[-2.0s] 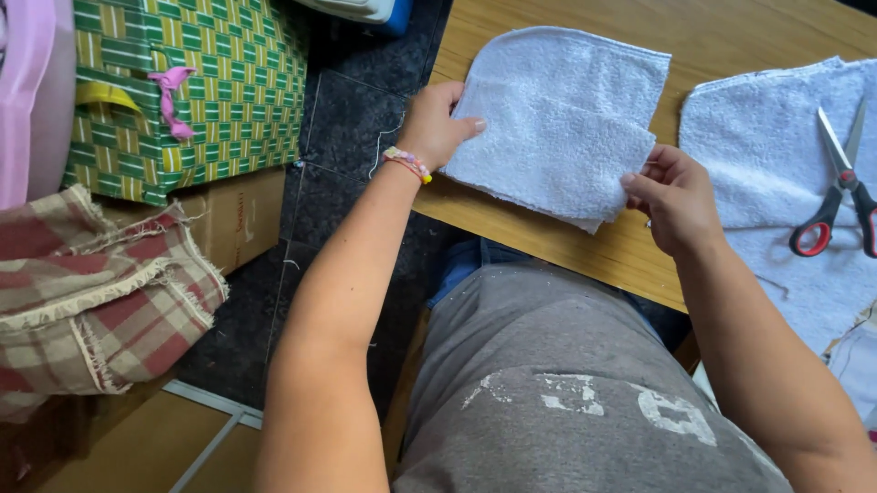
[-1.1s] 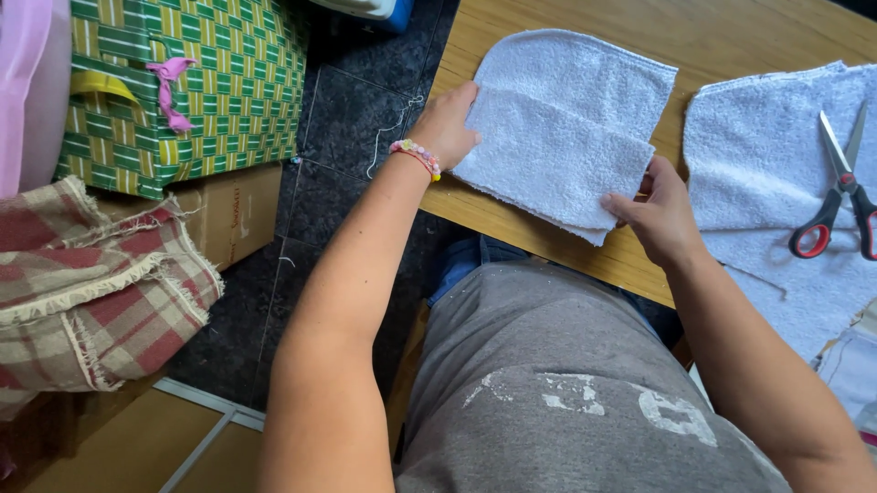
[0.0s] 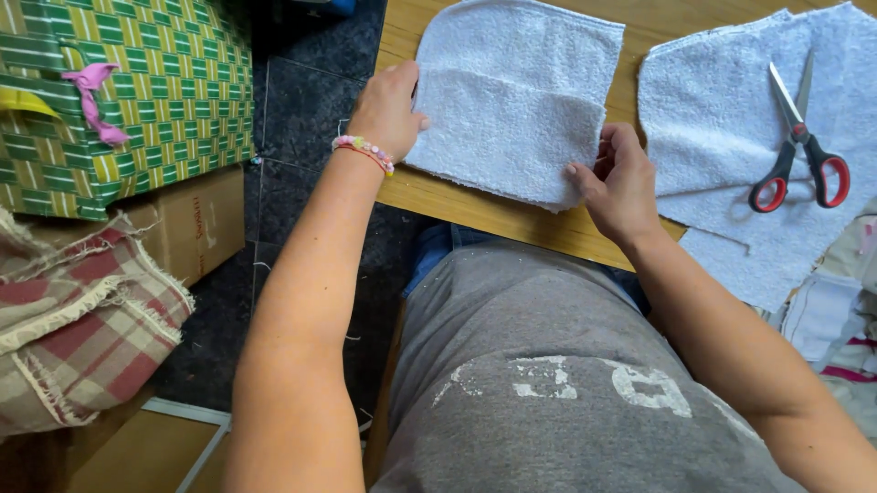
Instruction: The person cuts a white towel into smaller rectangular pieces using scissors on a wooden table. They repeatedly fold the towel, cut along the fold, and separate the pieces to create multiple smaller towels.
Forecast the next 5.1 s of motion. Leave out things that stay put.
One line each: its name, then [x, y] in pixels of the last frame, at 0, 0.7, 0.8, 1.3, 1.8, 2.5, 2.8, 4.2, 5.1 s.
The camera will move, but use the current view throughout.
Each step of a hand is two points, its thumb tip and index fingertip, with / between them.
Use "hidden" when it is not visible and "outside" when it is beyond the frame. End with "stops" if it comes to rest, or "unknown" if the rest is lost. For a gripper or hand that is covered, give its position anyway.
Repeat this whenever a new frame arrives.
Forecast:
red and black scissors: [799, 134] [799, 134] [799, 134] [799, 134] [799, 134] [799, 134] [799, 134] [795, 157] [840, 224]
rectangular white towel piece: [504, 136] [505, 133] [505, 132] [502, 135] [498, 135] [510, 137] [515, 135] [495, 138] [459, 140]
white towel piece with rounded corner: [523, 48] [523, 48] [523, 48] [523, 48] [523, 48] [523, 48] [523, 48] [523, 48] [544, 118]
left hand: [425, 121]/[414, 99] [424, 120]/[416, 98] [424, 119]/[415, 98] [426, 121]/[417, 93] [428, 94]/[416, 85] [476, 86]/[493, 75] [474, 87]/[499, 76] [548, 145]/[490, 80] [528, 115]/[496, 33]
right hand: [573, 168]/[594, 149] [570, 163]/[594, 152] [569, 163]/[595, 154] [566, 164]/[596, 146] [571, 151]/[581, 125] [585, 127]/[597, 125] [568, 163]/[570, 172] [794, 163]/[808, 149] [872, 263]/[876, 250]

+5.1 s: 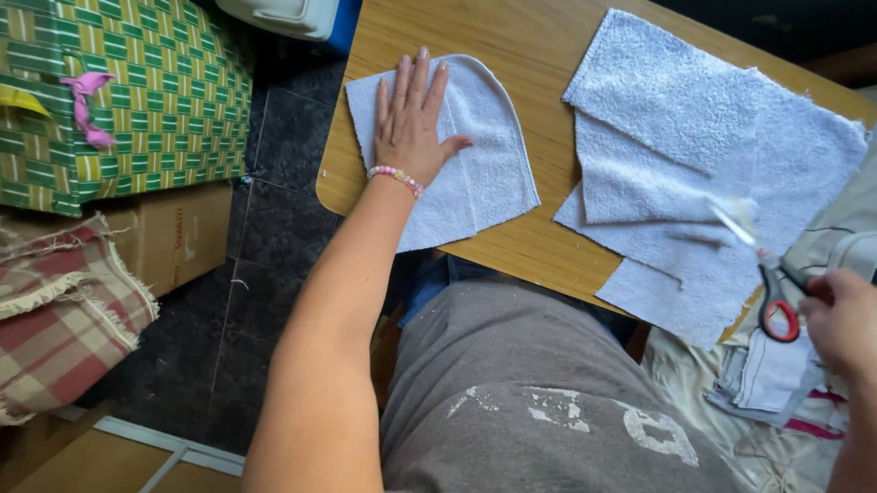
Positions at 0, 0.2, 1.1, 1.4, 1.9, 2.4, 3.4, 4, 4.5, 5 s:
red and black scissors: [767, 260] [677, 286] [535, 283] [513, 274] [491, 254] [489, 249] [487, 230] [487, 223] [485, 216] [482, 206]
white towel piece with rounded corner: [491, 144] [491, 138] [496, 127] stops
left hand: [473, 138]/[442, 64] [474, 134]/[443, 60] [465, 157]/[450, 93] [462, 194]/[440, 133] [464, 198]/[438, 135] [465, 199]/[438, 134] stops
right hand: [798, 299]/[801, 287] [702, 316]/[682, 303] [544, 322]/[560, 323] [519, 316]/[532, 318] [484, 293]/[499, 302] [480, 287]/[499, 298] [472, 271]/[489, 289] [471, 263]/[491, 283] [470, 252]/[492, 270] [466, 243]/[488, 261]

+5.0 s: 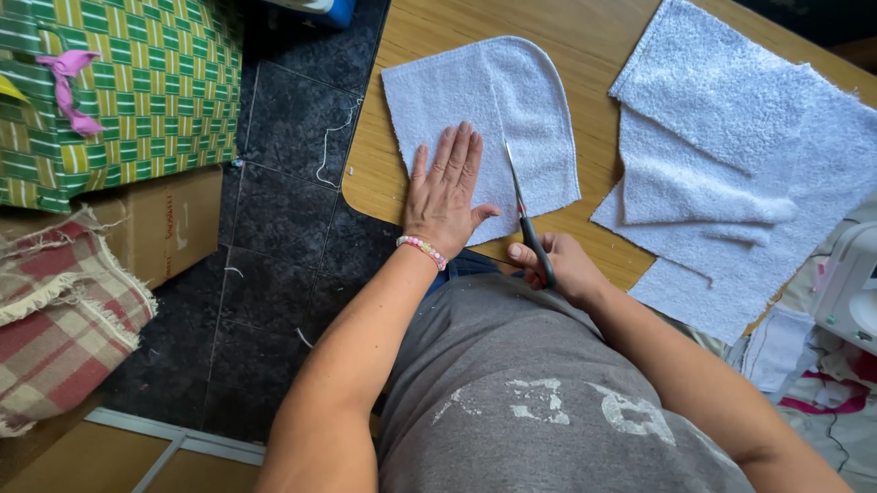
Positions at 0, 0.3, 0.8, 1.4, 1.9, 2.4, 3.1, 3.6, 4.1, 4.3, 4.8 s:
red and black scissors: [522, 211] [520, 203] [519, 195] [518, 184] [515, 176] [515, 167] [514, 150] [511, 141] [507, 132] [503, 130] [505, 120]
right hand: [505, 249]/[525, 267] [503, 243]/[524, 262] [504, 234]/[523, 254] [503, 221]/[522, 241] [501, 213]/[522, 233] [500, 202]/[520, 224] [499, 188]/[520, 209] [494, 179]/[516, 200] [488, 169]/[513, 191] [485, 163]/[509, 188] [486, 156]/[512, 181]

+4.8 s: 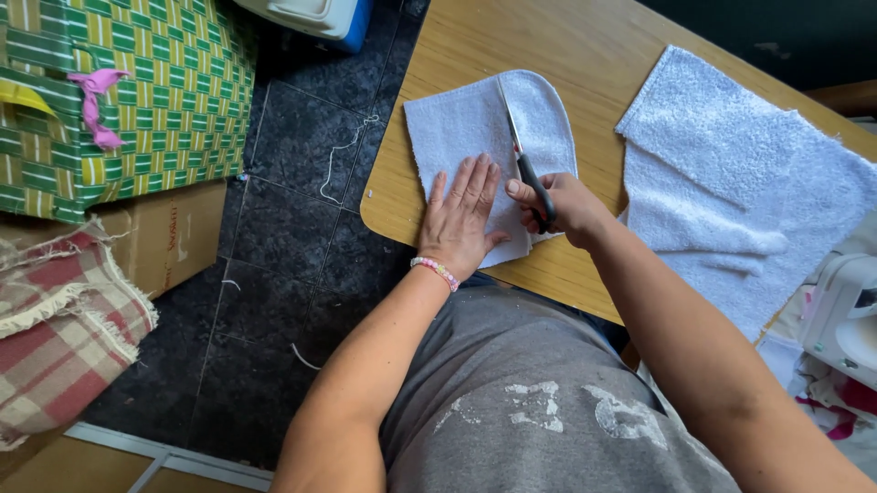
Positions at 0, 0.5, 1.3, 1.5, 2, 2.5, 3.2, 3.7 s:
red and black scissors: [519, 149] [516, 138] [509, 127] [508, 122] [506, 116] [515, 117] [615, 134] [610, 133]
rectangular white towel piece: [462, 163] [462, 163] [462, 163] [462, 163] [462, 163] [462, 163] [454, 183] [438, 196]
left hand: [509, 237]/[496, 167] [511, 238]/[494, 167] [508, 238]/[494, 167] [507, 238]/[493, 167] [508, 238]/[494, 167] [509, 238]/[494, 167] [435, 126]/[426, 85] [420, 152]/[416, 133]
right hand: [500, 182]/[523, 206] [499, 175]/[524, 197] [490, 160]/[516, 187] [485, 155]/[513, 180] [483, 152]/[511, 178] [499, 160]/[525, 179] [606, 188]/[638, 177] [698, 176]/[726, 160]

